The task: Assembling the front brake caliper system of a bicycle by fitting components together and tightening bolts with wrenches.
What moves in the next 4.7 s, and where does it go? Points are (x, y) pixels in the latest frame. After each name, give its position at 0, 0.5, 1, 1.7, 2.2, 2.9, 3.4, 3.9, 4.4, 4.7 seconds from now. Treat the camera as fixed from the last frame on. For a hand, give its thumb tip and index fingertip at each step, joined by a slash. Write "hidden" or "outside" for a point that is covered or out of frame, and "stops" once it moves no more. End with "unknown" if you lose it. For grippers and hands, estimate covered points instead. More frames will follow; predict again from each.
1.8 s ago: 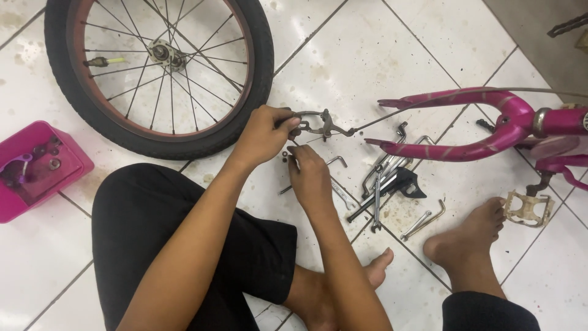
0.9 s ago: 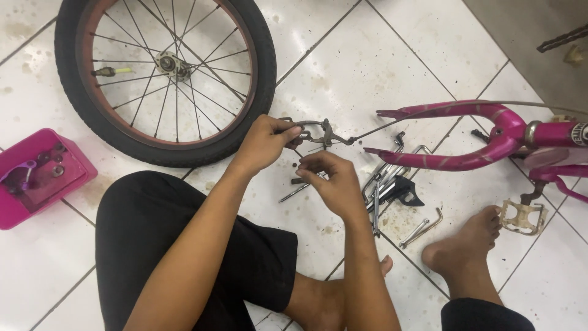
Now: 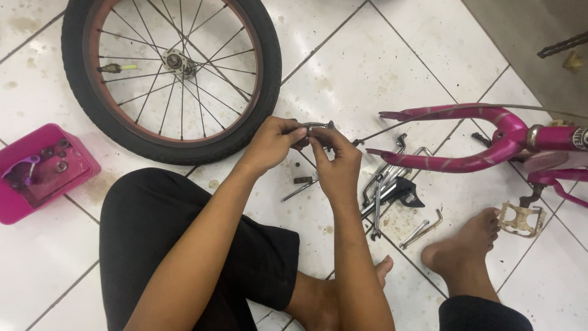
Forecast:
right hand: (311, 140)/(312, 133) (306, 141)/(310, 136) (307, 140)/(312, 134) (295, 171)/(301, 160) (289, 177)/(288, 167) (366, 166)/(351, 155) (318, 147)/(314, 133) (308, 146)/(309, 138) stops

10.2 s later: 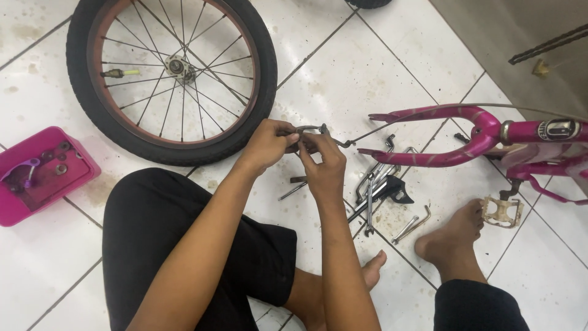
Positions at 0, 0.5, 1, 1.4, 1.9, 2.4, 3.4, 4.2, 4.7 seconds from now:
silver combination wrench: hidden hidden hidden hidden hidden hidden (332, 186) (328, 119) (323, 117)
right hand: (299, 143)/(300, 136) (300, 144)/(300, 137) (298, 143)/(301, 138) (299, 149)/(301, 142) (299, 147)/(299, 137) (299, 146)/(306, 141) (327, 191)/(329, 181) (321, 128)/(308, 125) (316, 126)/(307, 125)

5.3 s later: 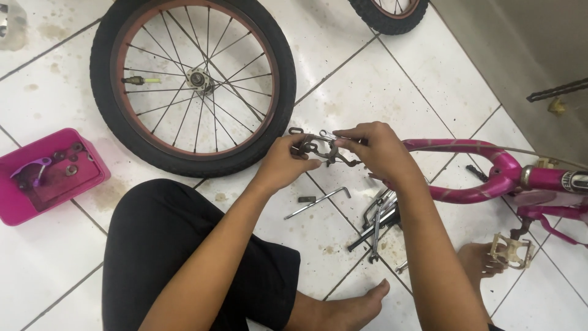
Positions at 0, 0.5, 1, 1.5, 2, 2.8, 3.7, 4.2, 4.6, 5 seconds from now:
metal brake caliper with cable: (319, 147) (318, 146) (316, 151) (315, 148) (317, 149) (317, 141) (314, 150) (315, 150) (308, 160) (308, 161)
silver combination wrench: (354, 141) (341, 137) (336, 127) (330, 122) (335, 133) (345, 139) (334, 128) (333, 130) (329, 137) (329, 140)
left hand: (318, 163)/(310, 140) (314, 154)/(311, 139) (313, 157)/(315, 146) (314, 156)/(316, 144) (313, 156)/(313, 145) (316, 150)/(318, 137) (325, 166)/(323, 148) (312, 152)/(315, 152) (298, 133)/(308, 152) (295, 132)/(302, 146)
right hand: (341, 145)/(337, 138) (332, 144)/(328, 145) (329, 141)/(328, 141) (328, 135)/(324, 134) (334, 140)/(327, 136) (335, 146)/(332, 144) (326, 141)/(325, 134) (322, 142)/(327, 137) (304, 165)/(326, 135) (311, 179)/(325, 141)

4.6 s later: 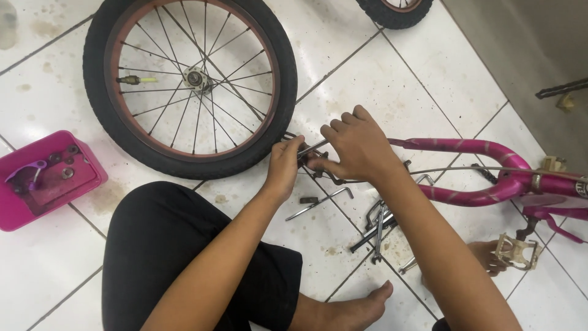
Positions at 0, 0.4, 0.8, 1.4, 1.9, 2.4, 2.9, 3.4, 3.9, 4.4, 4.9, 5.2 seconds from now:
silver combination wrench: (334, 138) (334, 140) (335, 140) (336, 151) (332, 158) (330, 162) (329, 163) (330, 166) (335, 164) (338, 164) (343, 140) (338, 134)
right hand: (308, 166)/(330, 136) (314, 180)/(329, 142) (323, 184)/(329, 129) (322, 173)/(334, 136) (326, 169)/(331, 142) (329, 168)/(328, 138) (332, 166)/(325, 141) (332, 168)/(324, 142) (331, 168)/(328, 160) (345, 167)/(337, 165) (343, 139)/(340, 140) (338, 133)/(337, 133)

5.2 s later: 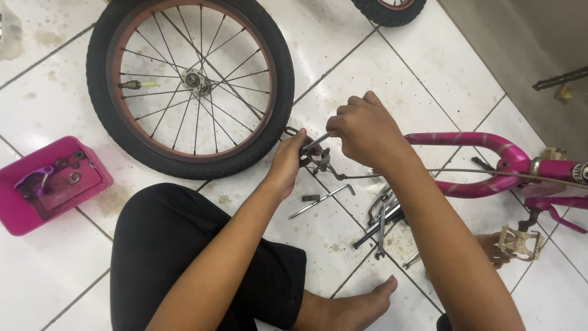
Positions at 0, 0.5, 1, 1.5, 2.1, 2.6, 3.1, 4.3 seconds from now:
silver combination wrench: (332, 132) (328, 128) (328, 128) (325, 129) (326, 128) (319, 124) (318, 132) (320, 133)
left hand: (301, 129)/(317, 148) (302, 132)/(315, 151) (309, 131)/(315, 153) (298, 130)/(308, 148) (295, 131)/(307, 149) (293, 125)/(306, 150) (292, 130)/(301, 150) (300, 146)/(300, 158)
right hand: (332, 132)/(331, 131) (331, 127)/(326, 124) (336, 128)/(333, 129) (326, 177)/(316, 130) (321, 176)/(318, 134) (328, 101)/(360, 73) (347, 79)/(348, 118) (342, 97)/(332, 125)

